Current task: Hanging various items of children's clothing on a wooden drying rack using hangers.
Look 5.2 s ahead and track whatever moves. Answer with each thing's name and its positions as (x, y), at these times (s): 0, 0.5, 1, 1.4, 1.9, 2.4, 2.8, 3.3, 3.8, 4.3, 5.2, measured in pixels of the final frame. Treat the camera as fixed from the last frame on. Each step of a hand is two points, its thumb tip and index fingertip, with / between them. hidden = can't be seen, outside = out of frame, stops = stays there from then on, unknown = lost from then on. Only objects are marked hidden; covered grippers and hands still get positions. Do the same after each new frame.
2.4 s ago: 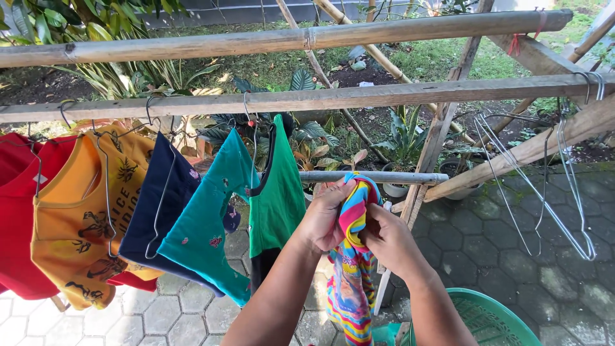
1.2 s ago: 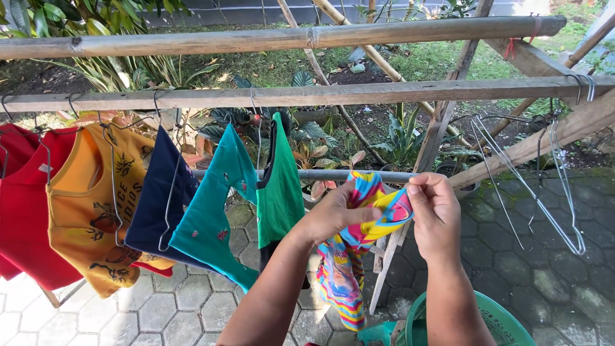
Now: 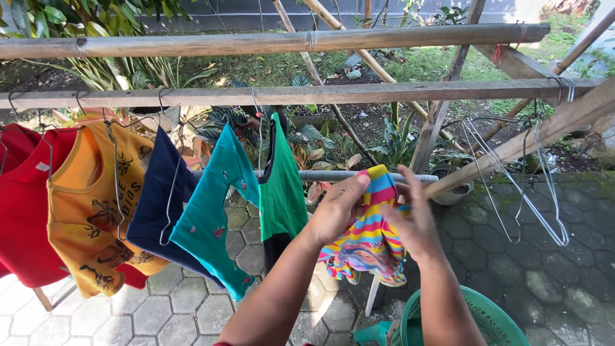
rainbow striped child's shirt: (369, 231) (373, 243) (415, 230) (412, 233) (387, 244) (387, 252) (380, 248) (360, 244) (363, 257) (374, 282) (345, 230)
dark wire hanger: (509, 159) (509, 159) (509, 159) (509, 159) (509, 159) (513, 157) (504, 145) (403, 172) (390, 213) (407, 224) (449, 255)
left hand: (361, 176)/(374, 189) (369, 197)/(379, 183) (373, 199)/(367, 200) (371, 182)/(379, 180) (396, 184)/(406, 187) (391, 181)/(398, 187) (384, 180)/(391, 185) (369, 179)/(376, 183) (383, 193)/(379, 197) (412, 232)/(412, 227) (366, 184)/(359, 178)
right hand: (388, 203)/(397, 174) (394, 187)/(388, 176) (468, 170)/(466, 155) (454, 177)/(453, 165) (476, 197)/(484, 177) (503, 205)/(514, 185) (492, 187)/(496, 167) (418, 193)/(413, 175) (392, 241)/(387, 226) (403, 198)/(414, 166) (465, 228)/(445, 209)

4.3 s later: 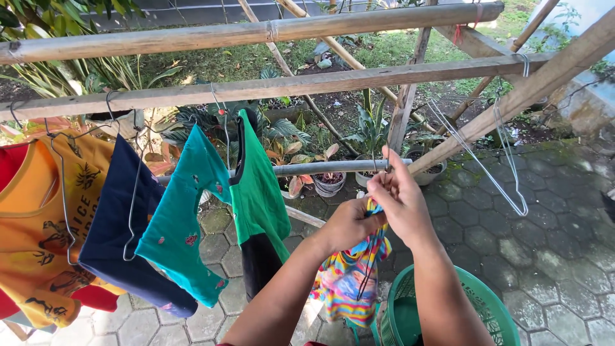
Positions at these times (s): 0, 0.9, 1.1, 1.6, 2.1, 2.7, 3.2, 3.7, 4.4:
rainbow striped child's shirt: (352, 271) (321, 223) (319, 217) (325, 241) (340, 241) (330, 199) (330, 202) (345, 240) (381, 206)
dark wire hanger: (374, 211) (408, 241) (405, 245) (382, 236) (377, 214) (374, 208) (372, 220) (382, 205) (457, 132)
left hand: (384, 218)/(384, 213) (337, 175)/(331, 170) (330, 168)/(328, 166) (348, 175)/(348, 170) (372, 189)/(373, 178) (364, 184)/(358, 171) (325, 140)/(323, 151) (378, 178)/(375, 185) (347, 205)/(349, 191)
right hand: (372, 185)/(381, 154) (429, 209)/(410, 192) (423, 218)/(400, 204) (394, 211)/(375, 200) (393, 192)/(382, 179) (401, 202)/(389, 190) (393, 219)/(381, 208) (407, 196)/(402, 182) (443, 130)/(475, 103)

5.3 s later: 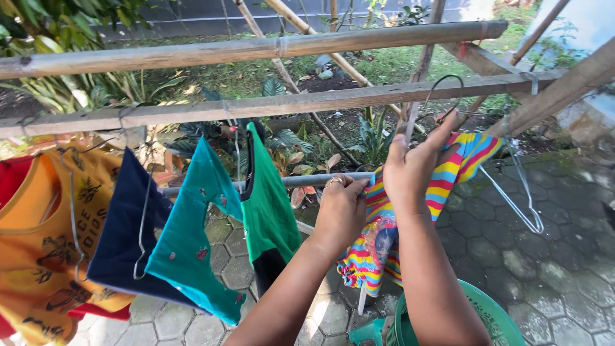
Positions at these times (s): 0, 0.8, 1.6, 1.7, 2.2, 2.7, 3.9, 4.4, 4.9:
rainbow striped child's shirt: (394, 216) (400, 191) (377, 177) (374, 178) (377, 195) (386, 193) (399, 213) (390, 201) (400, 219)
dark wire hanger: (442, 130) (447, 110) (401, 107) stops
left hand: (360, 200)/(366, 181) (374, 127)/(376, 123) (371, 115)/(371, 113) (372, 115)/(373, 112) (370, 120)/(378, 115) (373, 132)/(376, 116) (354, 170)/(357, 166) (342, 161)/(354, 163) (345, 235)/(346, 237)
right hand: (401, 138)/(455, 111) (400, 125)/(470, 101) (452, 165)/(458, 157) (448, 167)/(453, 161) (448, 174)/(453, 169) (458, 203)/(465, 197) (441, 238)/(450, 232) (391, 249)/(393, 251) (371, 261)/(374, 264)

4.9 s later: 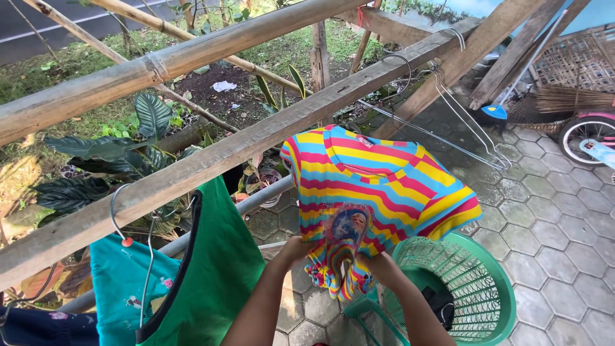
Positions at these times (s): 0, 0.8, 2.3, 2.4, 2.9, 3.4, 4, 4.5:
rainbow striped child's shirt: (360, 202) (384, 237) (431, 240) (431, 240) (417, 229) (418, 209) (417, 208) (393, 194)
left hand: (319, 240)/(319, 241) (299, 202)/(314, 195) (398, 215)/(400, 204) (387, 206)/(388, 188) (385, 211)/(381, 189) (374, 257)/(380, 234) (345, 229)/(359, 219) (345, 234)/(351, 232)
right hand: (357, 255)/(358, 254) (469, 236)/(442, 226) (433, 240)/(440, 209) (448, 233)/(453, 202) (418, 218)/(404, 213) (441, 185)/(422, 179) (424, 183)/(408, 175) (407, 211)/(397, 191)

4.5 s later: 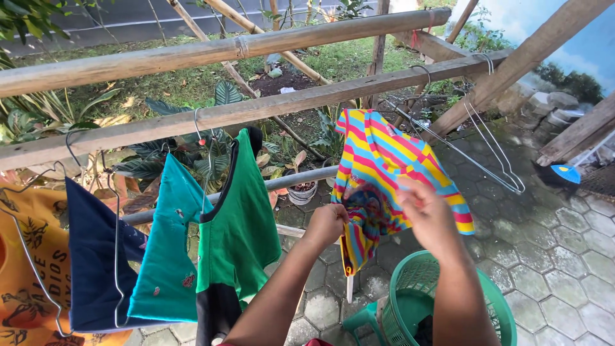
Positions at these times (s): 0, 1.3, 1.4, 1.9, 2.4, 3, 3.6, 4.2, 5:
rainbow striped child's shirt: (384, 183) (429, 200) (427, 201) (413, 201) (415, 194) (434, 188) (434, 188) (434, 188) (433, 166)
green banana-print shirt on a hanger: (235, 231) (256, 220) (259, 215) (259, 208) (295, 216) (329, 217) (365, 208) (379, 204) (394, 206)
left hand: (340, 218)/(347, 219) (254, 207)/(218, 182) (257, 212)/(214, 184) (255, 223)/(218, 186) (292, 222)/(264, 183) (338, 204)/(314, 172) (382, 200)/(371, 168) (407, 198)/(399, 166) (410, 163)/(393, 146)
right hand: (395, 203)/(394, 186) (436, 162)/(437, 147) (435, 162)/(436, 146) (437, 165)/(437, 147) (419, 173)/(430, 149) (340, 231)/(336, 192) (390, 205)/(389, 178) (411, 200)/(413, 174) (441, 177)/(446, 154)

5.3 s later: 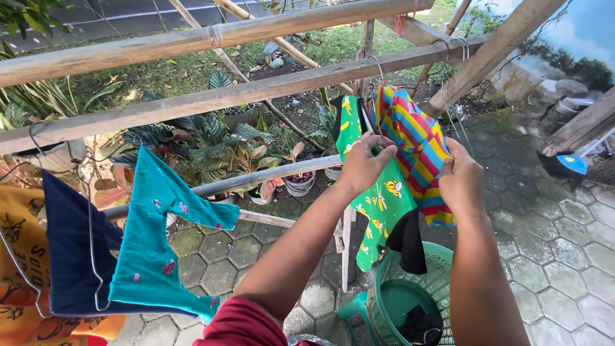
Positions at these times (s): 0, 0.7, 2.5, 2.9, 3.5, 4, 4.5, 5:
rainbow striped child's shirt: (418, 154) (397, 143) stops
green banana-print shirt on a hanger: (380, 192) (361, 178) stops
small black garment: (421, 325) (421, 325) (344, 287) (268, 237) (212, 230) (256, 225) (259, 196) (237, 224)
left hand: (394, 150)/(388, 148) (384, 313)/(368, 266) (340, 330)/(338, 282) (250, 245)/(252, 222) (206, 200)/(217, 189) (243, 206)/(240, 182) (247, 235)/(252, 223) (216, 190)/(229, 188)
right hand: (447, 158)/(447, 137) (442, 273)/(437, 271) unknown

